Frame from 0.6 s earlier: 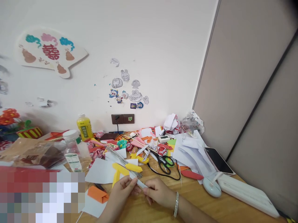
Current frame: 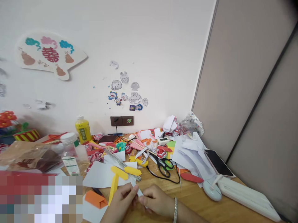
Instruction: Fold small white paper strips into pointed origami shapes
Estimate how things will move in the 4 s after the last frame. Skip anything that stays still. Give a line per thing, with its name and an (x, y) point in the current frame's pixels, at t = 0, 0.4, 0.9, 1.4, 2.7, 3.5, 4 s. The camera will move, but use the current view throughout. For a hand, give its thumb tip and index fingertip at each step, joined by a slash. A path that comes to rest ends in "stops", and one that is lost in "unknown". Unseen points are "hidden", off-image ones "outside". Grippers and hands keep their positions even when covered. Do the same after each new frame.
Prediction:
folded white paper strip: (138, 191) (137, 198) (140, 202) (141, 203) (138, 193) (137, 190) (137, 185)
left hand: (139, 184)/(136, 201) (136, 185)/(133, 203) (141, 188)/(134, 208) (144, 194)/(137, 210) (138, 186)/(132, 204) (129, 179)/(129, 198) (129, 180)/(135, 190)
right hand: (139, 198)/(145, 212) (137, 206)/(144, 219) (137, 207)/(144, 220) (137, 204)/(145, 218) (142, 194)/(148, 207) (144, 192)/(147, 208) (143, 188)/(145, 204)

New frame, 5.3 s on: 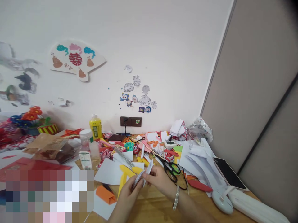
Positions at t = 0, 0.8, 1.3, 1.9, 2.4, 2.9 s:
folded white paper strip: (139, 179) (136, 175) (135, 176) (143, 178) (131, 170) (130, 170)
folded white paper strip: (148, 170) (149, 181) (146, 192) (143, 189) (132, 170) (131, 170)
left hand: (145, 178)/(145, 182) (143, 183)/(142, 183) (144, 178)/(141, 185) (145, 181)/(149, 182) (133, 173)/(136, 180) (133, 172)/(135, 177)
right hand: (142, 174)/(140, 177) (151, 185)/(150, 182) (143, 189)/(142, 196) (142, 184)/(144, 199) (147, 158)/(150, 157) (155, 161)/(154, 163)

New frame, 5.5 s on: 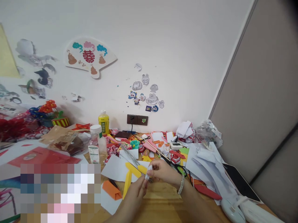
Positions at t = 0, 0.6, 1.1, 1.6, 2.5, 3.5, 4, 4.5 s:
folded white paper strip: (148, 173) (159, 188) (161, 198) (161, 153) hidden (159, 157) stops
folded white paper strip: (148, 175) (159, 189) (160, 199) (161, 153) hidden hidden hidden hidden
folded white paper strip: (149, 170) (160, 187) (162, 197) (161, 153) hidden hidden hidden hidden
small white paper rectangle: (130, 154) (130, 154) (130, 154) (130, 154) (130, 154) (151, 186) (155, 187) (156, 197)
left hand: (148, 179)/(149, 187) (153, 189)/(155, 197) (154, 200)/(153, 209) (149, 187)/(148, 196) (148, 194)/(151, 203) (151, 180)/(149, 190) (156, 186)/(157, 195) (158, 192)/(158, 210)
right hand: (146, 173)/(147, 174) (166, 187)/(168, 189) (163, 198)/(163, 201) (163, 154)/(163, 158) (138, 152)/(138, 152) (154, 187)/(158, 194) (153, 186)/(152, 175) (155, 183)/(156, 187)

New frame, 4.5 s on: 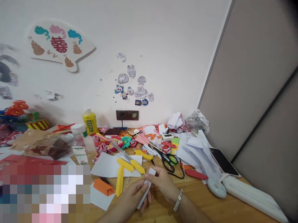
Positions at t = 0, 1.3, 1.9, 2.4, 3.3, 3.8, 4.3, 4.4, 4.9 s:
small white paper rectangle: (146, 188) (151, 180) (151, 179) (149, 173) (151, 176) (148, 187) (148, 189) (146, 196) (145, 191)
left hand: (150, 182)/(150, 199) (155, 186)/(150, 196) (153, 185)/(151, 194) (150, 180)/(148, 190) (153, 187)/(151, 192) (154, 193)/(150, 200) (150, 185)/(153, 196) (148, 181)/(155, 192) (150, 181)/(151, 179)
right hand: (145, 175)/(148, 178) (150, 166)/(152, 174) (152, 165)/(156, 174) (145, 179)/(144, 173) (158, 161)/(159, 173) (151, 169)/(158, 178) (152, 170)/(155, 179) (149, 174)/(150, 183) (147, 171)/(143, 174)

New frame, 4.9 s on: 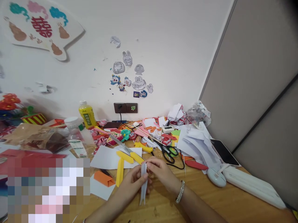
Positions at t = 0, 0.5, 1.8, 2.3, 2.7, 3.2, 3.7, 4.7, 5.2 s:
small white paper rectangle: (143, 183) (141, 185) (138, 186) (139, 187) (142, 187) (139, 191) (137, 193) (141, 190) (147, 186)
left hand: (149, 173)/(150, 171) (147, 168)/(149, 170) (143, 168)/(142, 175) (142, 166)/(145, 174) (143, 167)/(145, 177) (143, 166)/(143, 171) (142, 166)/(141, 171) (143, 168)/(144, 171) (142, 168)/(143, 168)
right hand: (146, 164)/(142, 166) (142, 169)/(141, 167) (145, 165)/(142, 170) (142, 168)/(142, 171) (143, 169)/(145, 171) (142, 173)/(144, 174) (143, 172)/(143, 179) (144, 172)/(146, 179) (146, 167)/(147, 172)

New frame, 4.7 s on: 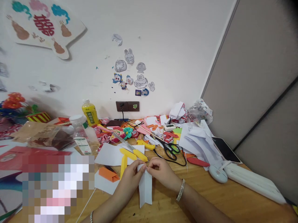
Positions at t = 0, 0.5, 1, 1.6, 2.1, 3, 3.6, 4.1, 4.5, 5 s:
small white paper rectangle: (145, 185) (150, 182) (149, 157) (149, 153) (147, 156) stops
right hand: (147, 168)/(150, 174) (149, 164)/(150, 169) (146, 171)/(140, 166) (147, 163)/(146, 165) (146, 167)/(145, 169) (149, 168)/(148, 165) (150, 167)/(149, 163) stops

